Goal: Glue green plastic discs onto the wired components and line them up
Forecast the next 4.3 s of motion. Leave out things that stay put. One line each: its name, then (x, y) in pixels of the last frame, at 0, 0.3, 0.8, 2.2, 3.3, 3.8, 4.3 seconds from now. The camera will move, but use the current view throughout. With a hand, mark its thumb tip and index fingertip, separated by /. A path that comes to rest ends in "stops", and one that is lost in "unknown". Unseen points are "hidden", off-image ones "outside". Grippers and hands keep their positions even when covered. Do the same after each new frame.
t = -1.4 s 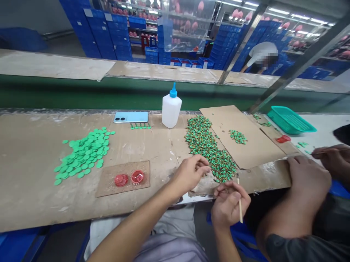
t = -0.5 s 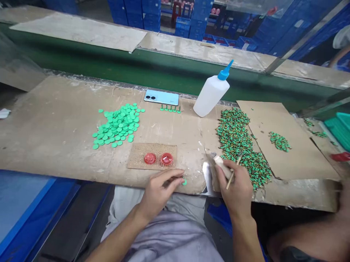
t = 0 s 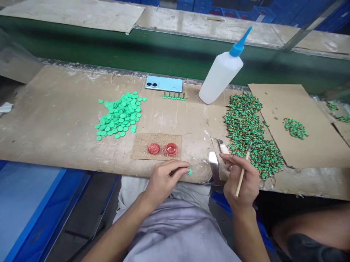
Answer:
thin wooden-handled brush: (243, 172) (235, 167) (236, 167) (217, 175) stops
left hand: (187, 169)/(191, 167) (189, 170)/(193, 170) stops
right hand: (232, 165)/(227, 157) (227, 165)/(229, 152) (224, 166)/(230, 152) (210, 174)/(204, 176) (209, 171)/(206, 178) stops

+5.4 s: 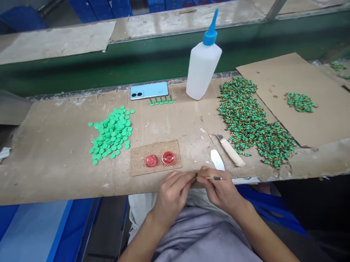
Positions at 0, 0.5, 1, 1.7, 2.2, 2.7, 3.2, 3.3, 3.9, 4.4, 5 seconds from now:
thin wooden-handled brush: (211, 178) (213, 189) (212, 186) (220, 175) (220, 179) (214, 185) (217, 192) (215, 190) (251, 177) (232, 172) (229, 172)
right hand: (200, 178)/(199, 186) (198, 181)/(201, 191) (198, 180)/(201, 192) (217, 174)/(213, 180) (204, 180)/(202, 184) (200, 183)/(199, 191) (200, 181)/(204, 194) (200, 182)/(203, 194) (229, 175)/(224, 181) (223, 171)/(217, 174) (221, 172)/(215, 182)

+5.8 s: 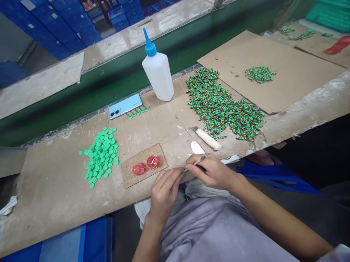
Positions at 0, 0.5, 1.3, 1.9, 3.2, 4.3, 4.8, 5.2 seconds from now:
thin wooden-handled brush: (197, 162) (197, 165) (194, 177) (193, 177) (199, 157) (194, 166) (192, 186) (195, 183)
right hand: (188, 167)/(189, 174) (187, 169)/(187, 176) (182, 174)/(188, 182) (181, 177)/(187, 183) (192, 160)/(194, 171) (186, 169)/(185, 175) (184, 178)/(184, 185) (183, 176)/(189, 184)

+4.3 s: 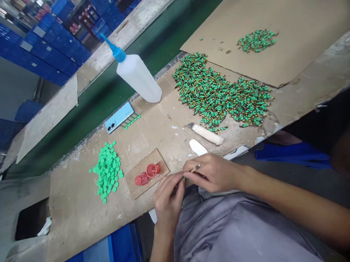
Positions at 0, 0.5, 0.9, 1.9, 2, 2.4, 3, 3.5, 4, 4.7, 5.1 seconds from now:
thin wooden-handled brush: (194, 169) (197, 191) (198, 188) (191, 177) (191, 179) (192, 180) (197, 168) (195, 169) (199, 187) (201, 207) (197, 164)
right hand: (185, 175)/(187, 180) (187, 184)/(188, 191) (184, 182)/(193, 190) (181, 177)/(187, 184) (183, 176)/(187, 185) (182, 179)/(186, 186) (187, 174)/(196, 183) (184, 178)/(186, 183) (185, 183)/(191, 189) (185, 187)/(193, 195) (187, 169)/(189, 178)

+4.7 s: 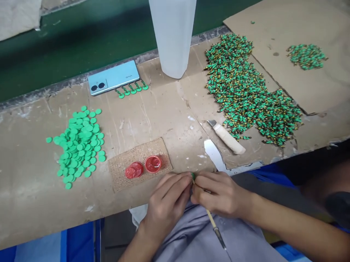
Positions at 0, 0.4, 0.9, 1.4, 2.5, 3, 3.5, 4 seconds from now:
thin wooden-handled brush: (212, 221) (225, 173) (240, 171) (244, 172) (220, 172) (208, 179) (201, 185) (218, 176)
small green component with disc base: (193, 176) (193, 179) (193, 177) (188, 184) (196, 181) (195, 181) stops
left hand: (189, 186)/(196, 180) (188, 185)/(196, 183) (188, 184)/(197, 180) (185, 187)/(185, 182) (188, 186)/(195, 184) stops
right hand: (193, 192)/(199, 202) (212, 177)/(208, 187) (225, 171)/(218, 180) (227, 174)/(222, 185) (205, 177)/(201, 184) (197, 180)/(197, 190) (195, 179)/(194, 192) (206, 185)/(204, 193)

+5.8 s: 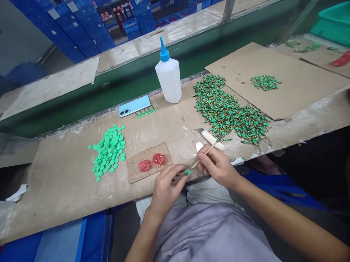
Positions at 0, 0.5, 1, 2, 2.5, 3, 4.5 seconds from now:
thin wooden-handled brush: (207, 152) (208, 153) (205, 153) (204, 160) (206, 165) (205, 163) (208, 183)
left hand: (186, 176)/(187, 170) (182, 175)/(182, 171) (180, 177)/(180, 171) (187, 175)/(189, 170) (188, 175)/(190, 167) (188, 175)/(188, 163) (185, 175)/(187, 164)
right hand: (198, 155)/(200, 164) (198, 157)/(200, 166) (196, 158)/(198, 166) (193, 165)/(196, 173) (195, 168)/(194, 174) (193, 167)/(192, 173) (193, 176)/(195, 181)

